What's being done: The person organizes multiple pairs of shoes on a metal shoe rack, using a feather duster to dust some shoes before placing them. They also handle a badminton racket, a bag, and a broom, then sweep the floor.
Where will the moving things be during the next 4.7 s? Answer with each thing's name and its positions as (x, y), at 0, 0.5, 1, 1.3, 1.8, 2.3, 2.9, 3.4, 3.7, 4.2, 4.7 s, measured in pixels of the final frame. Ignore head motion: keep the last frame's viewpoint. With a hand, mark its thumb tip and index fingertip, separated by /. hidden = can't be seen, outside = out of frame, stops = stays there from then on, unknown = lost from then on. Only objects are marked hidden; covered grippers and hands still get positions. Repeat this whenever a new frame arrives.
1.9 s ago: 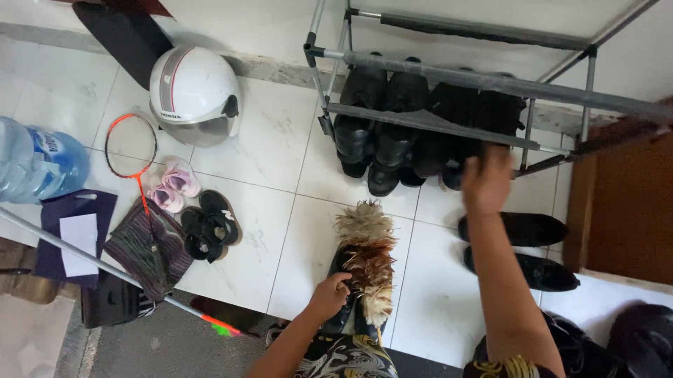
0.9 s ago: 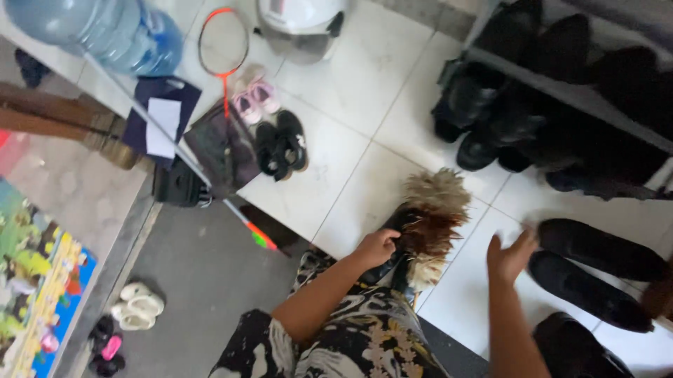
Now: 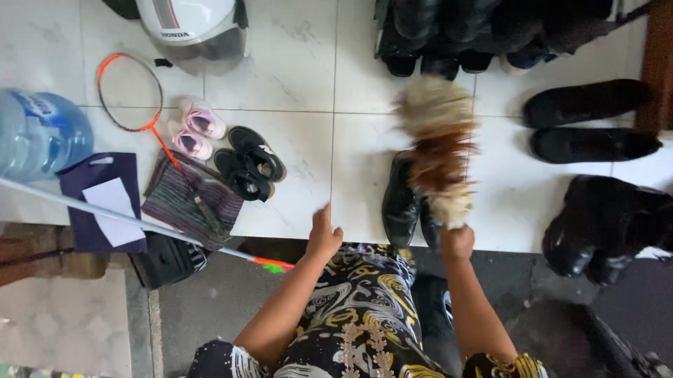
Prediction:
feather duster: (440, 152) (354, 253) (417, 289) (450, 289) (505, 288) (516, 260) (490, 223) (548, 314) (552, 306) (510, 203) (416, 151)
black leather dress shoe: (430, 223) (430, 223) (433, 212) (433, 201) (426, 157) (424, 165) stops
black leather dress shoe: (400, 200) (400, 200) (393, 199) (389, 204) (436, 185) (451, 182) (449, 201) (517, 235) (483, 220) (459, 207) (459, 207)
left hand: (338, 229)/(328, 203) (359, 215)/(362, 192) (413, 189)/(417, 184) (402, 188)/(404, 185) (413, 196)/(402, 195) (412, 234)/(421, 216) (435, 233)/(433, 230) (476, 271)/(473, 268) (454, 259)/(447, 258) (468, 277)/(470, 238) (444, 203)/(436, 196)
right hand: (445, 229)/(451, 229) (397, 289)/(399, 285) (442, 359)/(445, 357) (448, 359)/(448, 357) (458, 341)/(458, 337) (471, 312)/(476, 305) (476, 283)/(483, 276) (482, 362)/(478, 356) (481, 345)/(484, 339) (484, 282)/(481, 272) (595, 157)/(596, 141)

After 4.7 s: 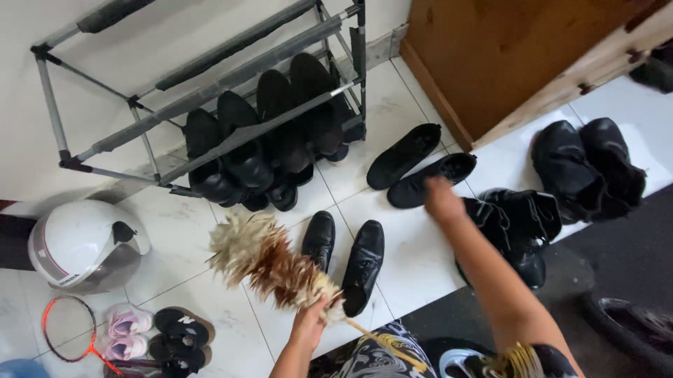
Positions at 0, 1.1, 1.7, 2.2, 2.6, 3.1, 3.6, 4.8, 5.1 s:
feather duster: (276, 269) (261, 271) (190, 323) outside (148, 366) (103, 342) (76, 330) (132, 297) (138, 296)
black canvas sneaker: (429, 180) (394, 224) (254, 302) (242, 314) (252, 309) (190, 317) (168, 239) (157, 151) (149, 183)
black canvas sneaker: (403, 155) (399, 183) (282, 257) (285, 271) (302, 282) stops
left hand: (328, 296)/(326, 290) (311, 286)/(314, 288) (246, 341)/(246, 341) outside (200, 375)/outside (178, 352)/(181, 338) (165, 333)/(168, 319) (198, 299)/(203, 295) (207, 300)/(210, 298)
right hand: (431, 193)/(425, 181) (416, 210)/(413, 201) (276, 297)/(285, 290) (257, 326)/(265, 301) (270, 349)/(270, 341) (229, 376)/(228, 363) (206, 283)/(201, 269) (178, 190)/(175, 170) (167, 217)/(151, 178)

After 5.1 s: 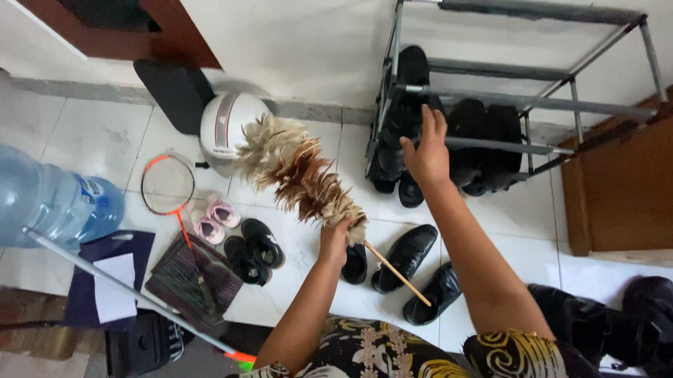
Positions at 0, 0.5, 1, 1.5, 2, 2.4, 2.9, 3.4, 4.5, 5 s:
feather duster: (300, 176) (278, 221) (272, 234) (291, 210) (292, 199) (284, 211) (276, 222) (273, 211) (228, 250) (402, 273)
black canvas sneaker: (354, 262) (354, 262) (350, 241) (340, 215) (462, 178) (453, 116) (445, 95) (452, 95) (431, 133) (431, 133)
left hand: (355, 212)/(338, 212) (318, 256)/(311, 253) (302, 266)/(300, 264) (322, 249)/(322, 251) (327, 234)/(332, 239) (324, 247)/(328, 243) (319, 251)/(324, 253) (316, 248)/(318, 244) (268, 273)/(268, 271) (336, 288)/(336, 279)
right hand: (404, 136)/(425, 104) (359, 247)/(366, 230) (348, 281)/(348, 268) (361, 252)/(355, 249) (458, 244)/(459, 234) (454, 161)/(456, 148) (439, 133)/(443, 129) (444, 131)/(447, 111) (294, 315)/(288, 312) (413, 351)/(416, 346)

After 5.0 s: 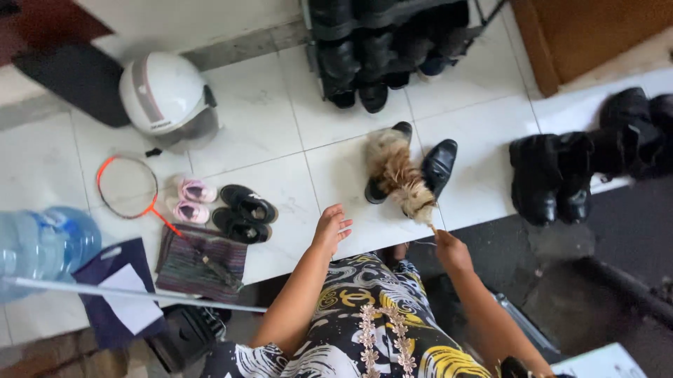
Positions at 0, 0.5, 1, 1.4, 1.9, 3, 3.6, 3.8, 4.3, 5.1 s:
feather duster: (400, 173) (483, 185) (296, 171) (266, 184) (278, 180) (273, 148) (293, 143) (305, 144) (298, 151) (292, 144)
black leather dress shoe: (387, 163) (387, 163) (387, 163) (380, 161) (386, 165) outside outside stops
black leather dress shoe: (435, 171) (435, 171) (435, 171) (435, 171) (435, 171) (435, 171) (435, 171) (435, 171) (424, 171) outside
left hand: (342, 213)/(340, 206) (369, 218)/(367, 211) (346, 221)/(343, 210) (319, 232)/(315, 226) (326, 231)/(323, 225) (346, 180)/(332, 176) (363, 186)/(355, 178) (362, 192)/(349, 183) (350, 202)/(340, 195) (360, 183)/(345, 177)
right hand: (435, 237)/(436, 232) (469, 259)/(468, 254) (376, 218)/(382, 234) (360, 201)/(367, 195) (379, 199)/(384, 196) (420, 0)/outside (437, 42)/(443, 23) (414, 163)/(415, 164) (402, 210)/(403, 210) (498, 76)/(513, 72)

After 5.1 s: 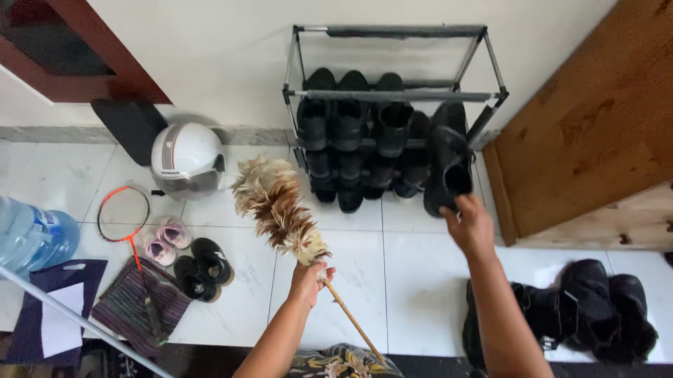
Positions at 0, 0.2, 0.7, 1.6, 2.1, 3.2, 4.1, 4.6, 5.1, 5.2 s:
feather duster: (281, 212) (276, 215) (267, 225) (273, 218) (192, 251) (136, 304) (236, 258) (313, 254) (228, 258) (211, 258)
black leather dress shoe: (448, 158) (444, 124) (436, 116) (431, 124) stops
small black child's shoe: (196, 279) (196, 279) (196, 279) (196, 279) (196, 279) (217, 265) (264, 253) stops
small black child's shoe: (212, 261) (212, 261) (212, 261) (212, 261) hidden (230, 244) (323, 268) stops
left hand: (323, 262)/(315, 253) (322, 266)/(317, 258) (316, 269)/(310, 262) (320, 262)/(309, 252) (241, 281)/(236, 275) (190, 317)/(185, 318) (264, 282)/(254, 286) (276, 296)/(276, 292) (269, 292)/(268, 290) (255, 289)/(251, 288)
right hand: (443, 211)/(454, 212) (441, 171)/(448, 158) (429, 149)/(435, 144) (341, 203)/(340, 182) (227, 281)/(230, 270) (234, 273)/(234, 267) (278, 295)/(270, 288) (355, 308)/(354, 296) (278, 298)/(281, 308) (284, 292)/(287, 284)

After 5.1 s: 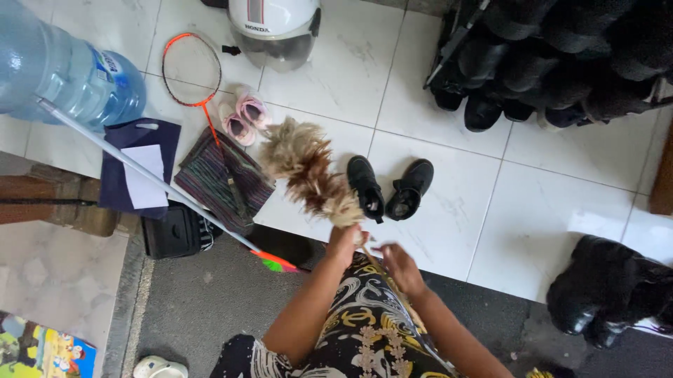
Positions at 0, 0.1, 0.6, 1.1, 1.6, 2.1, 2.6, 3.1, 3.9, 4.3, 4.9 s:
feather duster: (313, 176) (291, 171) (263, 169) (296, 133) (262, 158) (259, 164) (256, 161) (310, 151) (340, 150) (368, 134) (355, 163)
small black child's shoe: (365, 187) (365, 187) (358, 200) outside outside outside outside hidden hidden outside outside
small black child's shoe: (409, 189) (409, 189) (409, 189) (409, 189) (409, 189) (409, 189) (409, 189) (409, 189) (426, 190) (498, 151) outside
left hand: (361, 227)/(361, 224) (343, 216)/(338, 214) (323, 213)/(319, 207) (366, 190)/(363, 181) (342, 196)/(337, 188) (339, 201)/(336, 194) (338, 200)/(335, 194) (378, 202)/(369, 195) (391, 208)/(379, 202) (422, 205)/(409, 191) (424, 223)/(420, 217)
right hand: (385, 249)/(378, 250) (376, 227)/(378, 215) (368, 206)/(363, 200) outside outside outside outside (448, 175)/(446, 166) (426, 216)/(428, 201) (513, 214)/(531, 214) outside

